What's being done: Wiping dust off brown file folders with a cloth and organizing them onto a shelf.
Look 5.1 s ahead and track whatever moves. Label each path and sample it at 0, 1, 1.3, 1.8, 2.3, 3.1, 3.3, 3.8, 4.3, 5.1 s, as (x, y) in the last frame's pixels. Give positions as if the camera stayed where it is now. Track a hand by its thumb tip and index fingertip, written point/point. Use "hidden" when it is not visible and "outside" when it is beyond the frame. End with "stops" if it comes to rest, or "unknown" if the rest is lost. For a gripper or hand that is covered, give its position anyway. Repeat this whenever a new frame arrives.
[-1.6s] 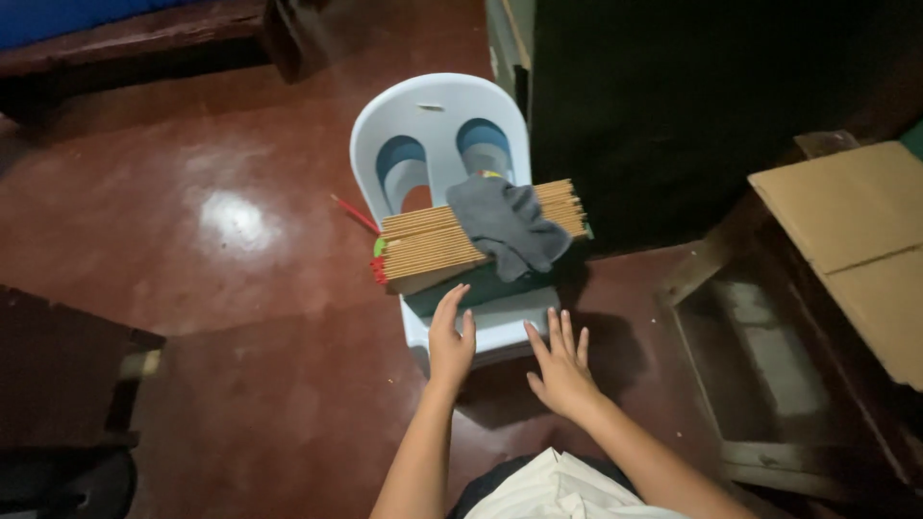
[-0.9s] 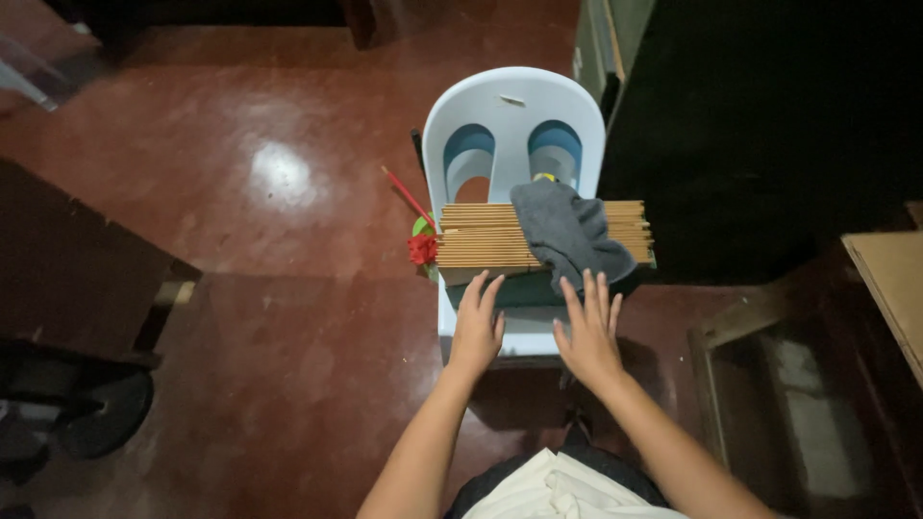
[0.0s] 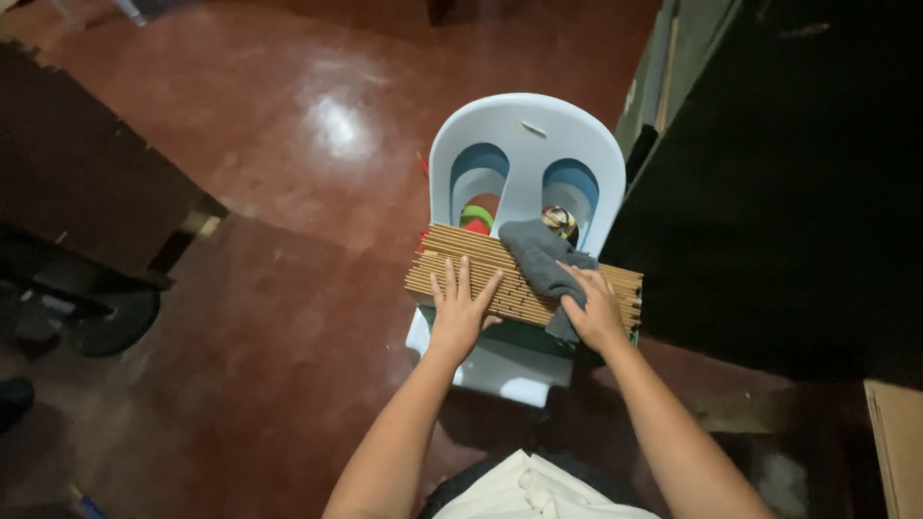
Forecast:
gray cloth: (548, 268) (553, 266) (552, 269) (642, 270) (856, 235) (538, 300) (541, 294) (584, 267) (633, 260) (562, 310)
brown file folder with elastic cord: hidden hidden hidden (505, 312) (576, 161) (561, 301) (555, 302) (550, 305) (549, 301) (558, 308)
left hand: (498, 321)/(502, 271) (488, 323)/(492, 306) (494, 318)/(487, 303) (509, 311)/(506, 300) (442, 175)/(431, 158) (485, 271)/(491, 266) (483, 275)/(491, 264) (499, 272)/(494, 253) stops
right hand: (564, 299)/(560, 265) (568, 301)/(567, 268) (567, 304)/(567, 268) (667, 300)/(656, 293) (841, 273)/(835, 261) (500, 333)/(522, 276) (508, 330)/(502, 285) (537, 276)/(548, 253) (599, 267)/(624, 237) (535, 351)/(522, 325)

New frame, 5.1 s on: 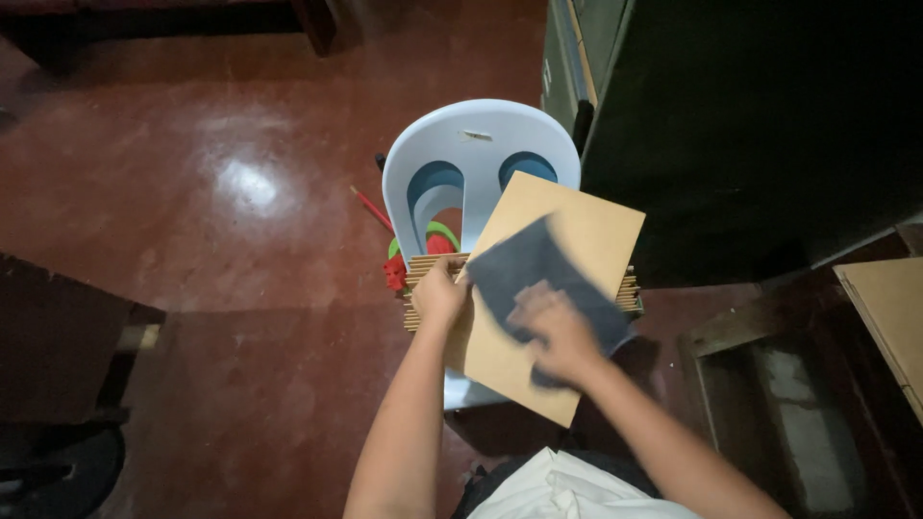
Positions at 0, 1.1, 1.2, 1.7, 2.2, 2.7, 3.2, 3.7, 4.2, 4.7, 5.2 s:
gray cloth: (545, 296) (705, 268) (728, 257) (611, 271) (619, 270) (613, 234) (540, 237) (549, 243) (587, 260) (550, 285) (536, 332)
brown file folder with elastic cord: (541, 296) (583, 223) (539, 229) (518, 271) (520, 275) (522, 277) (533, 275) stops
left hand: (473, 272)/(464, 264) (495, 253)/(505, 245) (503, 265)/(517, 259) (524, 353)/(528, 298) (511, 347)/(529, 303) (517, 353)/(528, 304) (525, 353)/(526, 311) (523, 325)/(522, 296) (455, 284)/(408, 267) (451, 285)/(411, 262) (455, 284)/(419, 258)
right hand: (532, 343)/(513, 323) (685, 264)/(687, 252) (695, 262)/(700, 253) (577, 308)/(566, 274) (583, 270)/(580, 245) (572, 238)/(575, 212) (489, 257)/(479, 235) (535, 252)/(517, 240) (543, 288)/(538, 261) (537, 328)/(515, 311) (585, 317)/(572, 313)

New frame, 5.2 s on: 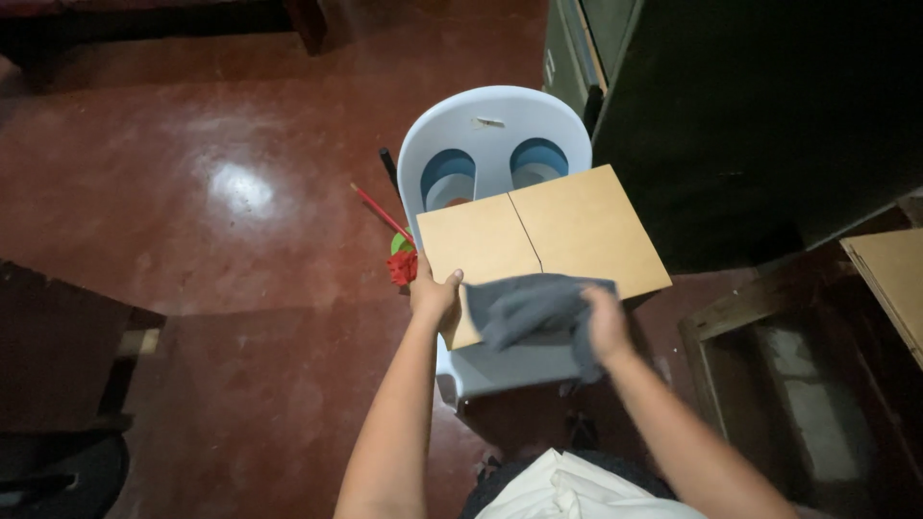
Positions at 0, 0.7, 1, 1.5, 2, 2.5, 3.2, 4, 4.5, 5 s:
gray cloth: (541, 316) (697, 254) (617, 249) (603, 254) (589, 259) (575, 263) stops
brown file folder with elastic cord: (535, 255) (456, 219) (427, 191) (538, 252) (600, 269) (699, 272) (744, 292) (852, 317) (890, 317) (912, 334)
left hand: (460, 270)/(423, 246) (384, 270)/(343, 258) (352, 279)/(321, 273) (457, 281)/(431, 256) (548, 291)/(525, 260) (704, 400)/(682, 374) (750, 358)/(731, 325) (919, 394)/(885, 354) outside/(904, 355) outside
right hand: (589, 299)/(576, 296) (739, 258)/(737, 251) (576, 266)/(584, 249) (780, 277)/(690, 264) (784, 367)/(782, 365) (788, 417)/(805, 388) outside outside/(912, 446) outside outside

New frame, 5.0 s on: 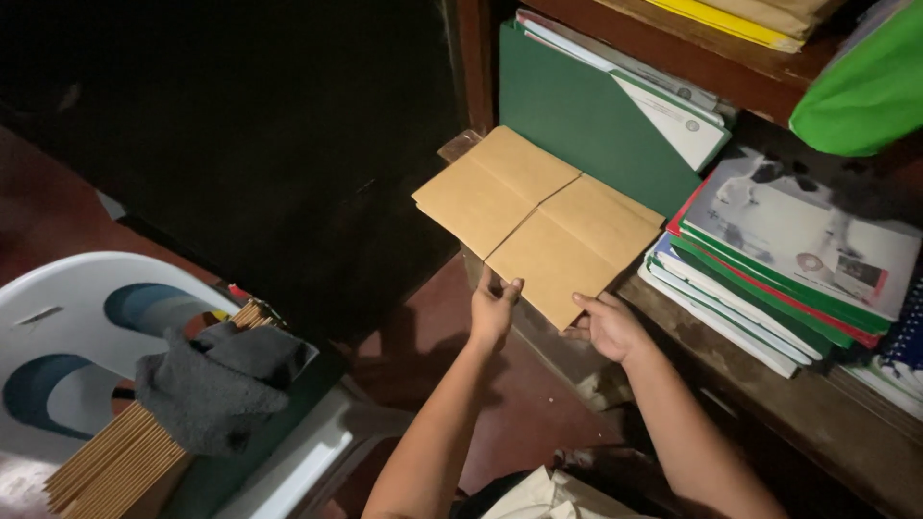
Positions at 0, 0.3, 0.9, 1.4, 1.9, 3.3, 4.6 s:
gray cloth: (216, 385) (216, 385) (216, 385) (216, 385) (216, 385) (263, 368) (117, 245)
brown file folder with elastic cord: hidden hidden hidden hidden hidden (207, 480) outside
left hand: (519, 279)/(486, 259) (526, 277)/(495, 257) (542, 279)/(489, 258) (535, 282)/(484, 257) (456, 314)/(419, 288) (186, 499)/(181, 493) outside
right hand: (572, 297)/(568, 291) (587, 304)/(611, 288) (594, 302)/(627, 274) (588, 303)/(615, 270) (477, 325)/(474, 282) (260, 387)/(248, 372) (86, 229)/(71, 220)

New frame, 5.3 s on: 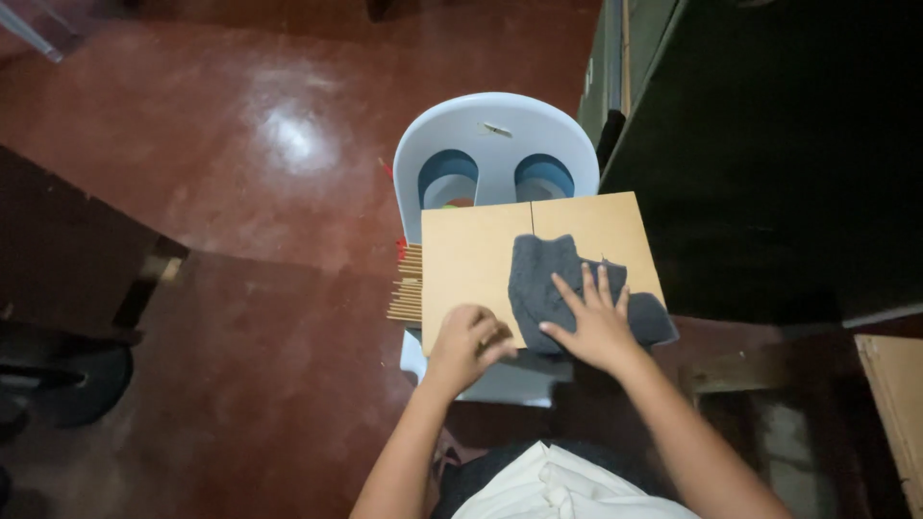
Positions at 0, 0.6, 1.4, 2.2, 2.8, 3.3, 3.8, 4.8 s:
gray cloth: (574, 293) (557, 307) (609, 254) (475, 264) (506, 319) (609, 318) (662, 281) (602, 301)
brown file folder with elastic cord: (537, 271) (539, 274) (533, 281) (538, 276) (536, 277) (527, 285) (508, 268) (539, 291)
left hand: (515, 348)/(506, 334) (487, 302)/(465, 266) (483, 300)/(458, 265) (485, 311)/(434, 259) (456, 295)/(421, 256) (465, 399)/(481, 320) (415, 285)/(437, 275) (441, 286)/(432, 265)
right hand: (543, 327)/(554, 279) (545, 336)/(534, 296) (579, 244)/(609, 224) (464, 294)/(453, 268) (492, 362)/(483, 335) (621, 336)/(616, 313) (666, 321)/(681, 295) (588, 323)/(584, 292)

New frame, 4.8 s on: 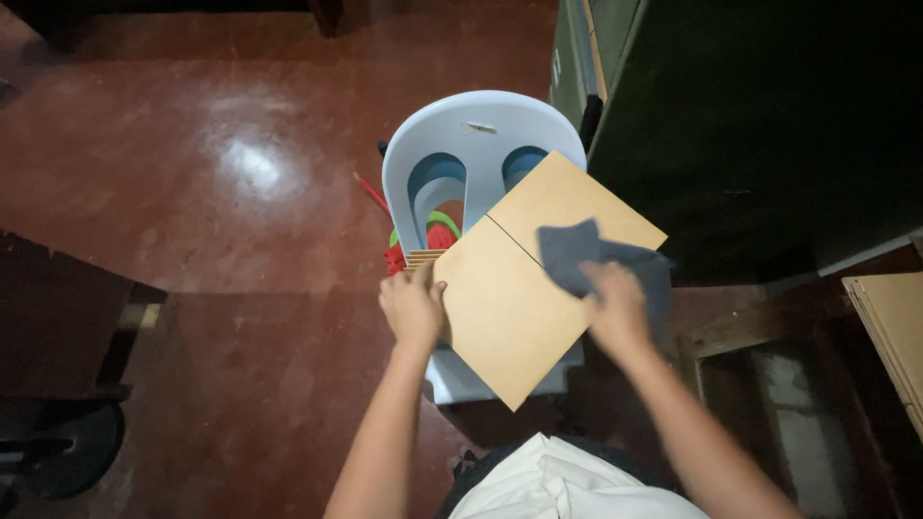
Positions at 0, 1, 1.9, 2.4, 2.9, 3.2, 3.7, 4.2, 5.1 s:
gray cloth: (603, 271) (577, 222) (536, 290) (501, 320) (609, 283) (608, 270) (544, 267) hidden hidden
brown file folder with elastic cord: (539, 274) (540, 284) (543, 275) (543, 268) (519, 264) (452, 190) (463, 194) (516, 233) (494, 241)
left hand: (443, 283)/(431, 265) (486, 304)/(441, 266) (444, 277)/(437, 260) (438, 278)/(437, 260) (444, 294)/(424, 276) (351, 256)/(332, 245) (374, 285)/(376, 278) (488, 342)/(483, 324) (408, 285)/(413, 280)
right hand: (591, 298)/(583, 268) (540, 223)/(550, 202) (548, 326)/(532, 316) (494, 368)/(483, 349) (634, 289)/(628, 283) (619, 263)/(620, 259) (504, 289)/(517, 248) (528, 279)/(526, 264) (563, 274)/(558, 260)

